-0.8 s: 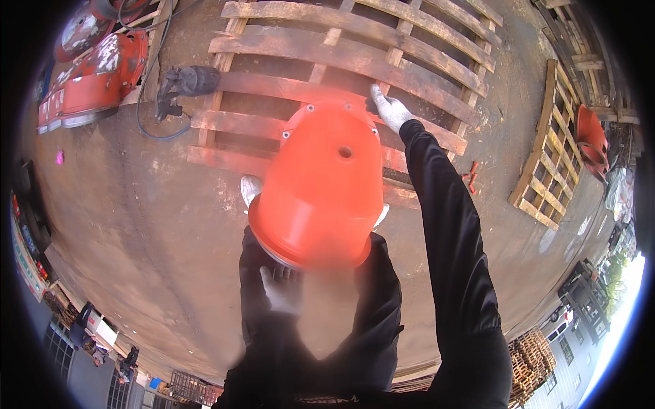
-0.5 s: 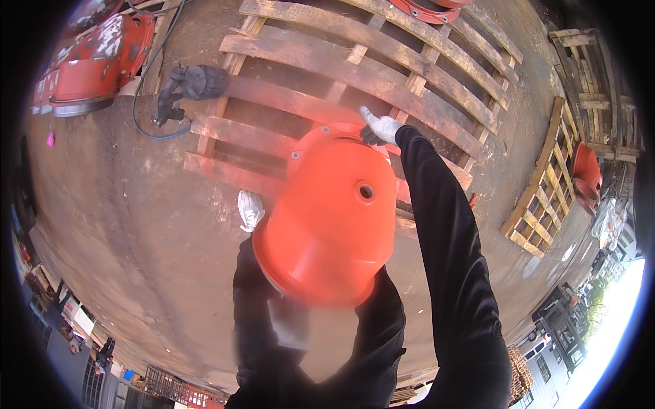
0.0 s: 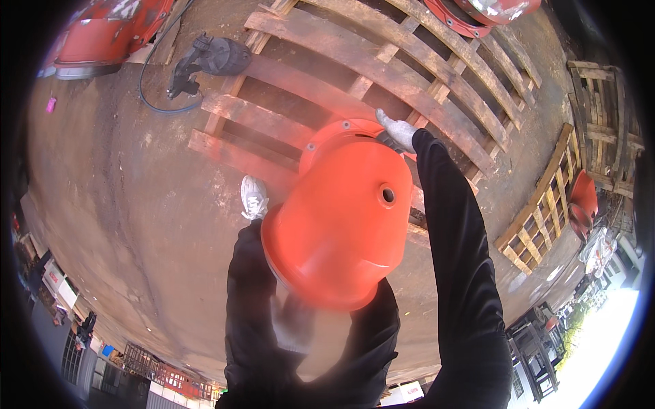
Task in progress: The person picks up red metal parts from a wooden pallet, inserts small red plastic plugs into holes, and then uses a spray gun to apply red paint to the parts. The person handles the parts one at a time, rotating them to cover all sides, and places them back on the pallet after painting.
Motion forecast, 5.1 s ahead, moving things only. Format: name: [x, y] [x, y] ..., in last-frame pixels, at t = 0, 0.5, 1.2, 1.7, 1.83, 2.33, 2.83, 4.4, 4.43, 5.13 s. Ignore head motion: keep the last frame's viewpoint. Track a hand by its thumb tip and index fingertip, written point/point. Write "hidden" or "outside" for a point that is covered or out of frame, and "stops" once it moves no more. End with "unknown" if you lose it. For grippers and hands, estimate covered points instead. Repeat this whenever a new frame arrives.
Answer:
red-orange metal pipe elbow: [341, 215] [337, 219] [376, 225] [375, 219] [380, 219] [368, 201] [350, 209] stops
left hand: [270, 297]/[297, 290] [257, 292]/[285, 284] [280, 164]/[304, 182] [323, 119]/[332, 141] [318, 109]/[328, 132] [144, 181]/[152, 173] [149, 246]/[154, 225] [156, 177]/[141, 157] [157, 159]/[142, 142] [191, 259]/[186, 248]
right hand: [377, 111]/[384, 123] [398, 130]/[401, 146] [465, 264]/[437, 265] [457, 272]/[421, 269] [461, 268]/[422, 261] [420, 228]/[399, 229] [399, 282]/[403, 278] [388, 322]/[400, 320] [387, 323]/[398, 321] [377, 315]/[383, 300]

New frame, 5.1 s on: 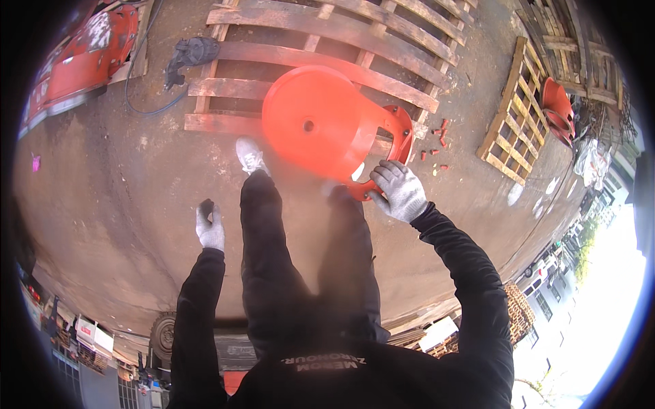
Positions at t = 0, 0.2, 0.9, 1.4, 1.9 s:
black paint spray gun: [190, 56] [190, 56] [190, 56] [196, 53] [152, 133]
left hand: [217, 206]/[211, 199] [249, 201]/[246, 194] [211, 147]/[198, 141] [182, 68]/[177, 69] [135, 156]/[130, 152]
right hand: [377, 192]/[376, 177] [391, 171]/[393, 158] [430, 187]/[411, 190] [395, 247]/[384, 245] [249, 241]/[253, 214]

